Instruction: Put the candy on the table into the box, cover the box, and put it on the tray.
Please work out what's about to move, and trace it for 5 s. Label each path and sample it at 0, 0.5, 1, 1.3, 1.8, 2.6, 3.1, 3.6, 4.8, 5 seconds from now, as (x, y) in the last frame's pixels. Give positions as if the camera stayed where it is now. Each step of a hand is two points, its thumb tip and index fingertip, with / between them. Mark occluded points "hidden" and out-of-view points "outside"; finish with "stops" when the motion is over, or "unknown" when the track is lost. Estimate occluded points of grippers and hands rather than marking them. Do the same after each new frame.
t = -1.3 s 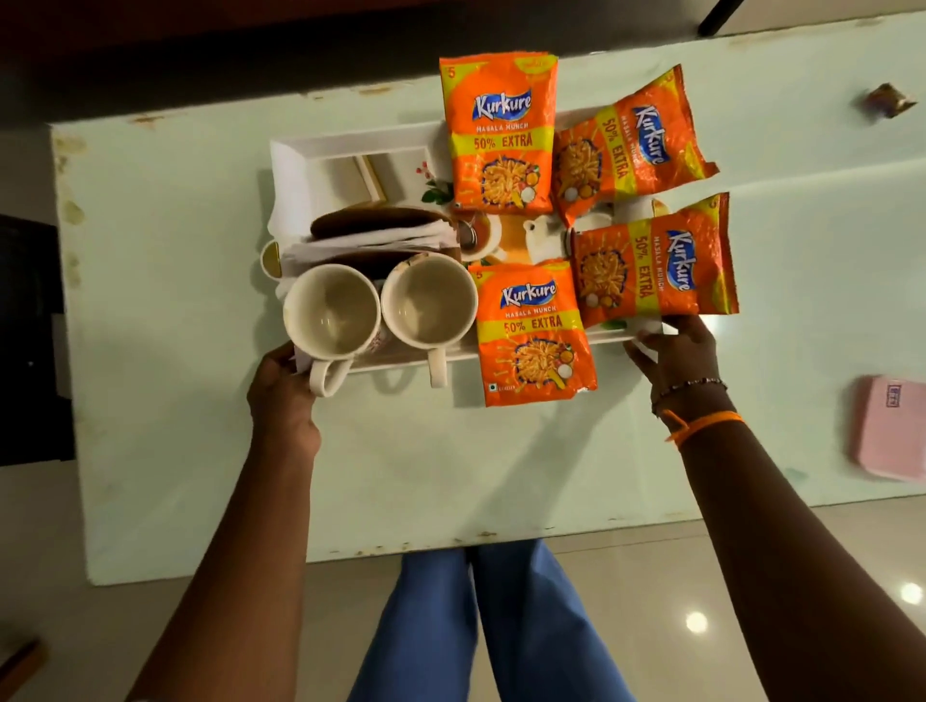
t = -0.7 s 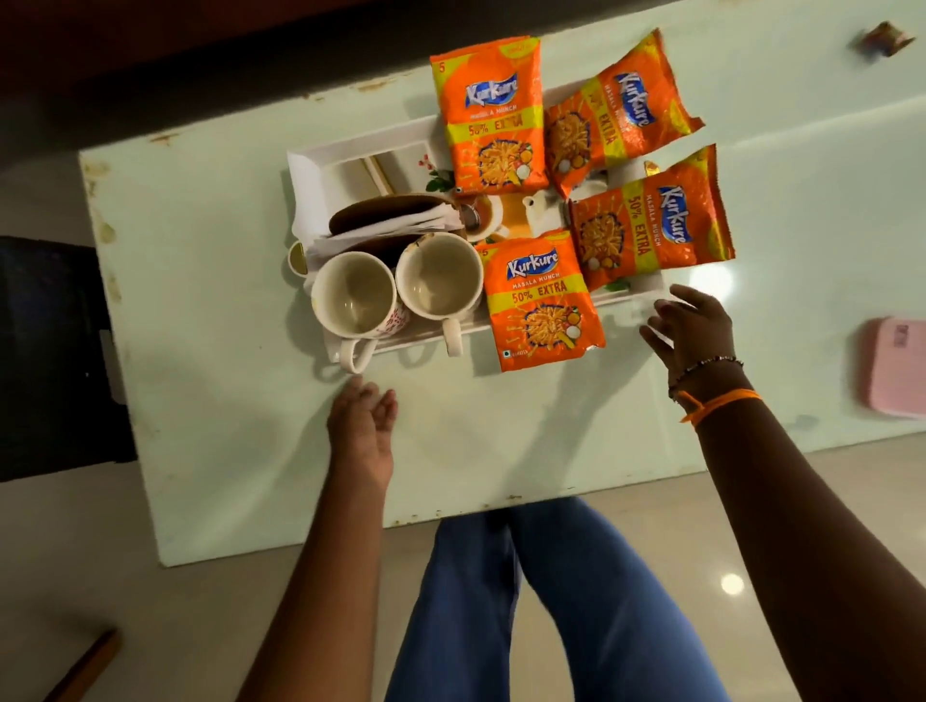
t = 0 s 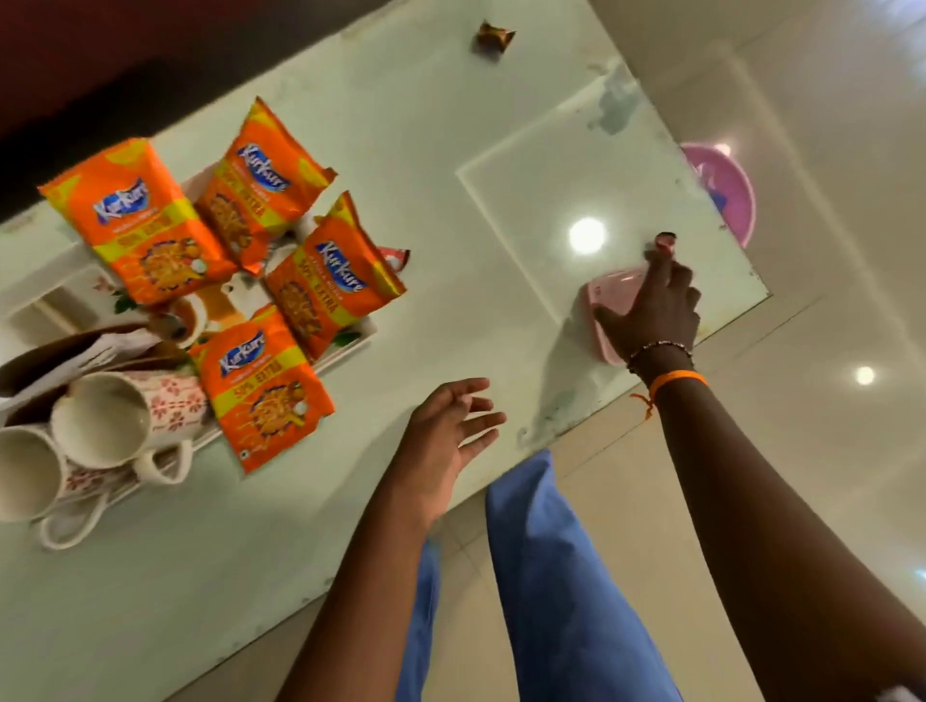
clear plastic box: (616, 318) (576, 284) (531, 378) (459, 425) (493, 323) (491, 201) (516, 211) (550, 243) (299, 463) (256, 485)
pink box lid: (622, 301) (582, 273) (556, 320) (544, 333) (544, 333) (544, 333) (544, 333) (544, 333) (434, 342) (343, 410)
red wrapped candy: (394, 259) (394, 259) (394, 259) (394, 259) (482, 212) (476, 195) (502, 203) (533, 235) (289, 452) (247, 468)
brown and gold wrapped candy: (493, 38) (493, 38) (493, 38) (493, 38) (493, 38) (509, 177) (517, 253) (531, 277) (392, 417) hidden
red wrapped candy: (664, 243) (664, 243) (664, 243) (664, 243) (664, 243) (664, 243) (657, 250) (649, 257) (308, 462) (283, 477)
left hand: (469, 403)/(493, 386) (577, 268)/(544, 272) (532, 359)/(511, 354) (465, 435)/(434, 405) (514, 352)/(461, 308) (519, 248)/(448, 199) (539, 257)/(474, 206) (561, 298)/(505, 233) (328, 509)/(294, 409) (294, 528)/(267, 426)
right hand: (593, 301)/(652, 255) (591, 275)/(609, 282) (589, 291)/(573, 290) (473, 280)/(424, 247) (490, 230)/(481, 228) (506, 77)/(491, 65) (540, 181)/(527, 178) (653, 266)/(644, 242) (426, 376)/(450, 341) (332, 493)/(342, 431)

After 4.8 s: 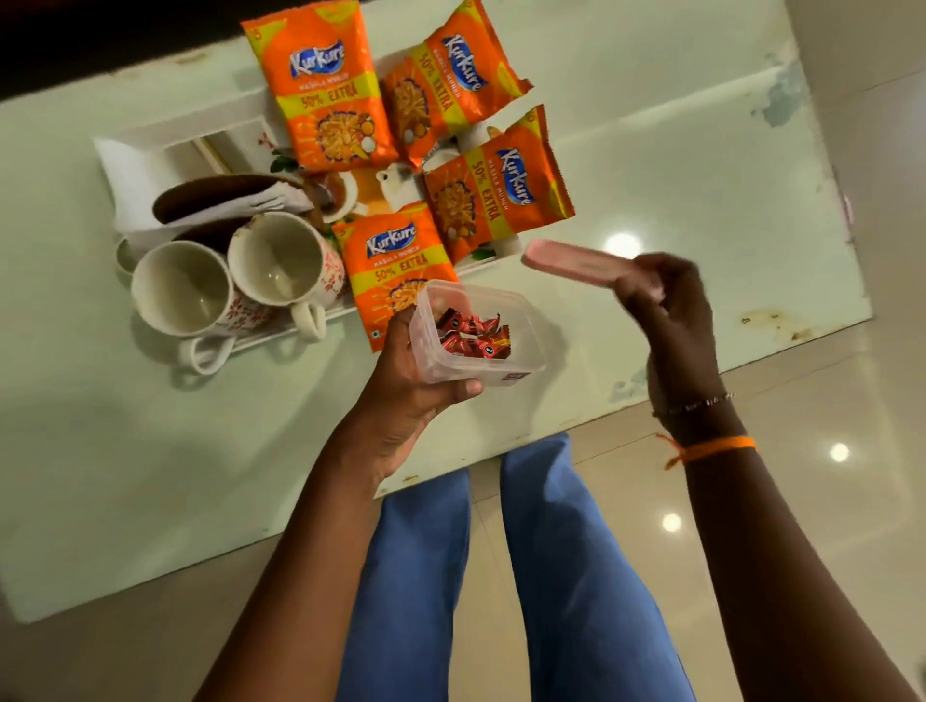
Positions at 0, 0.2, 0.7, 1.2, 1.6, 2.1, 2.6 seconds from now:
clear plastic box: (476, 336) (439, 345) (388, 362) (300, 354) (156, 190) (181, 135) (208, 156)
pink box lid: (590, 268) (483, 313) (429, 347) (338, 349) (199, 186) (199, 128) (225, 152)
red wrapped candy: (460, 327) (414, 333) hidden hidden hidden hidden hidden
red wrapped candy: (470, 343) (447, 350) hidden hidden hidden hidden hidden
left hand: (482, 389)/(450, 296) (449, 398)/(420, 306) (403, 395)/(382, 312) (198, 332)/(263, 301) (85, 195)/(56, 191) (110, 157)/(118, 132) (147, 181)/(156, 157)
right hand: (621, 281)/(637, 259) (498, 373)/(509, 321) (455, 402)/(427, 298) (326, 262)/(310, 307) (208, 134)/(228, 152) (239, 125)/(239, 110) (260, 142)/(261, 133)

